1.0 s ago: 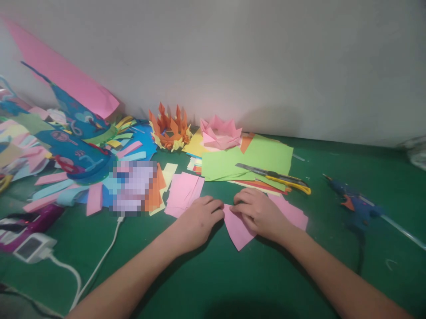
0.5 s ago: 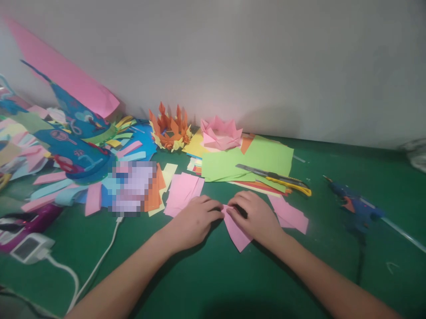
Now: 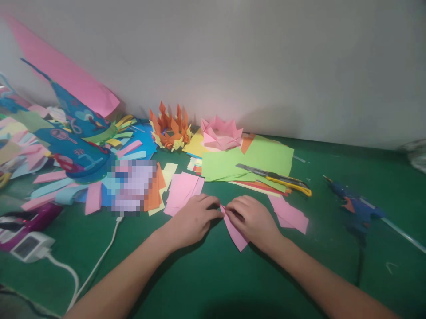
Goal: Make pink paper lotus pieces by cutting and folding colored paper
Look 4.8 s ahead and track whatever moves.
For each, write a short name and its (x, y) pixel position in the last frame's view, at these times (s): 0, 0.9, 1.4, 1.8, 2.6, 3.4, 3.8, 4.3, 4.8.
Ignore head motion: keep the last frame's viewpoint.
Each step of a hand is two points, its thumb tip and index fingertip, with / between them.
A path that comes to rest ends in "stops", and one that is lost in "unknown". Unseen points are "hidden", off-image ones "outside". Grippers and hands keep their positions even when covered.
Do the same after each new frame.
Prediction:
folded pink paper piece: (236, 229) (236, 230) (237, 231) (238, 231) (240, 223) (236, 215) (236, 215) (234, 218) (224, 201)
left hand: (210, 216)/(225, 217) (212, 216)/(225, 217) (214, 217)/(224, 217) (214, 220)/(226, 218) (219, 218)/(225, 221) (224, 214)/(225, 217) (225, 215)/(226, 219) (225, 216)/(223, 221) (223, 206)/(217, 205)
right hand: (228, 209)/(227, 214) (229, 214)/(225, 215) (230, 216)/(225, 216) (233, 217)/(226, 218) (234, 213)/(235, 214) (232, 211)/(230, 211) (233, 208)/(231, 206) (233, 205)/(231, 207) (223, 213)/(227, 210)

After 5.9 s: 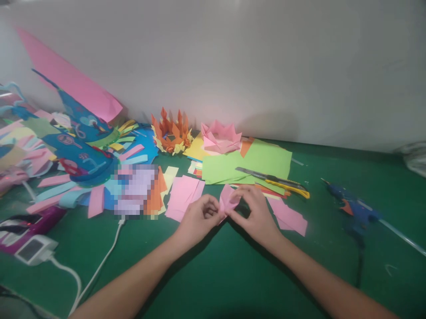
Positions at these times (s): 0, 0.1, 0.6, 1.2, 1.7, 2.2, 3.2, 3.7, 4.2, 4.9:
folded pink paper piece: (227, 200) (226, 196) (229, 198) (227, 200) (227, 206) (219, 194) (219, 198) (224, 197) (224, 199) (233, 219)
left hand: (227, 213)/(217, 211) (225, 209)/(211, 205) (228, 213)/(213, 203) (228, 217)/(221, 218) (230, 222)/(221, 223) (227, 207)/(222, 211) (230, 210)/(225, 214) (228, 209)/(223, 211) (223, 205)/(217, 206) (229, 224)/(229, 225)
right hand: (229, 207)/(233, 203) (235, 199)/(240, 194) (227, 210)/(228, 220) (226, 208)/(234, 222) (242, 193)/(242, 209) (222, 219)/(223, 227) (228, 216)/(239, 234) (227, 216)/(232, 234) (228, 216)/(234, 236) (235, 203)/(233, 204)

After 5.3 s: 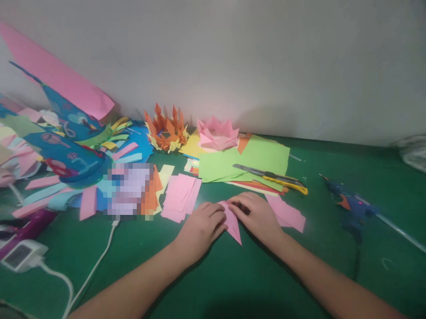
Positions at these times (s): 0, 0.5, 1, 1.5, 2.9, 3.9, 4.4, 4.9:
left hand: (227, 223)/(228, 223) (227, 224)/(226, 212) (226, 225)/(224, 216) (227, 225)/(225, 216) (226, 224)/(223, 206) (227, 225)/(226, 207) (226, 224)/(224, 211) (226, 224)/(227, 211)
right hand: (230, 204)/(228, 207) (230, 209)/(226, 209) (230, 208)/(227, 210) (230, 209)/(227, 210) (234, 213)/(226, 214) (236, 202)/(235, 205) (231, 208)/(231, 208) (229, 207)/(230, 210)

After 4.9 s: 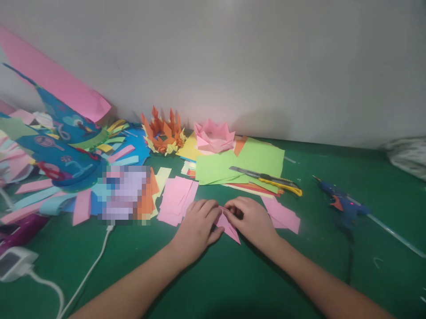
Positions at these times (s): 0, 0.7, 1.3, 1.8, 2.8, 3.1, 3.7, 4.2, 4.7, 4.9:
folded pink paper piece: (228, 225) (229, 224) (229, 224) (229, 224) (228, 224) (228, 223) (229, 223) (229, 222) (223, 210) (224, 210)
left hand: (222, 226)/(223, 214) (224, 228)/(225, 216) (223, 228)/(223, 216) (223, 229)/(224, 216) (221, 227)/(222, 212) (222, 227)/(222, 213) (222, 226)/(221, 213) (221, 225)/(220, 213) (215, 216)/(216, 216) (211, 217)/(218, 220)
right hand: (226, 209)/(226, 212) (226, 210)/(225, 213) (226, 213)/(223, 214) (226, 214)/(222, 215) (227, 215)/(223, 215) (228, 215)/(225, 216) (232, 216)/(227, 218) (235, 214)/(239, 223) (232, 212)/(223, 213) (233, 208)/(225, 212)

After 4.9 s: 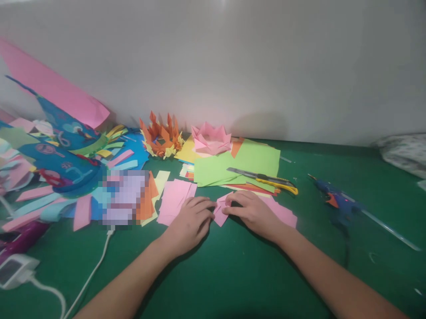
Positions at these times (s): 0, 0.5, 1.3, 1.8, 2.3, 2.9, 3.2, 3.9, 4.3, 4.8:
left hand: (210, 218)/(217, 220) (208, 219)/(216, 225) (204, 217)/(218, 220) (209, 221)/(219, 224) stops
right hand: (231, 209)/(223, 212) (225, 224)/(223, 225) (220, 217)/(223, 221) (221, 217)/(223, 219) (221, 214)/(223, 217) (227, 218)/(221, 223) (225, 217)/(221, 219) (219, 214)/(222, 217) (217, 212)/(220, 215) (220, 208)/(220, 214)

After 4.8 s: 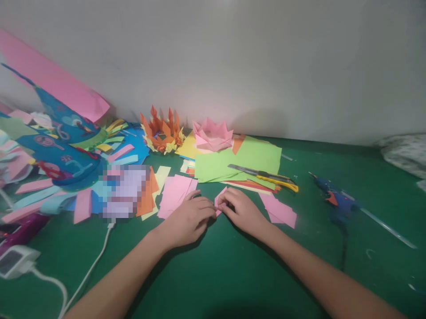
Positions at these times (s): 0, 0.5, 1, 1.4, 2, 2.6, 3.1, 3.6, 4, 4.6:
folded pink paper piece: (220, 201) (220, 200) (220, 201) (220, 200) (221, 201) (222, 204) (222, 209) (221, 211) (222, 217) (223, 217)
left hand: (207, 216)/(217, 222) (207, 219)/(221, 222) (202, 220)/(221, 219) (201, 221)/(222, 222) (199, 225)/(220, 222) (203, 221)/(218, 224) (207, 211)/(215, 209) (217, 205)/(213, 208) (216, 203)/(213, 209) (219, 205)/(215, 209)
right hand: (221, 204)/(221, 209) (221, 205)/(220, 209) (218, 206)/(221, 208) (216, 205)/(220, 208) (220, 204)/(223, 204) (229, 201)/(221, 200) (228, 208)/(222, 210) (217, 207)/(218, 212) (216, 209)/(222, 217) (216, 210)/(221, 217)

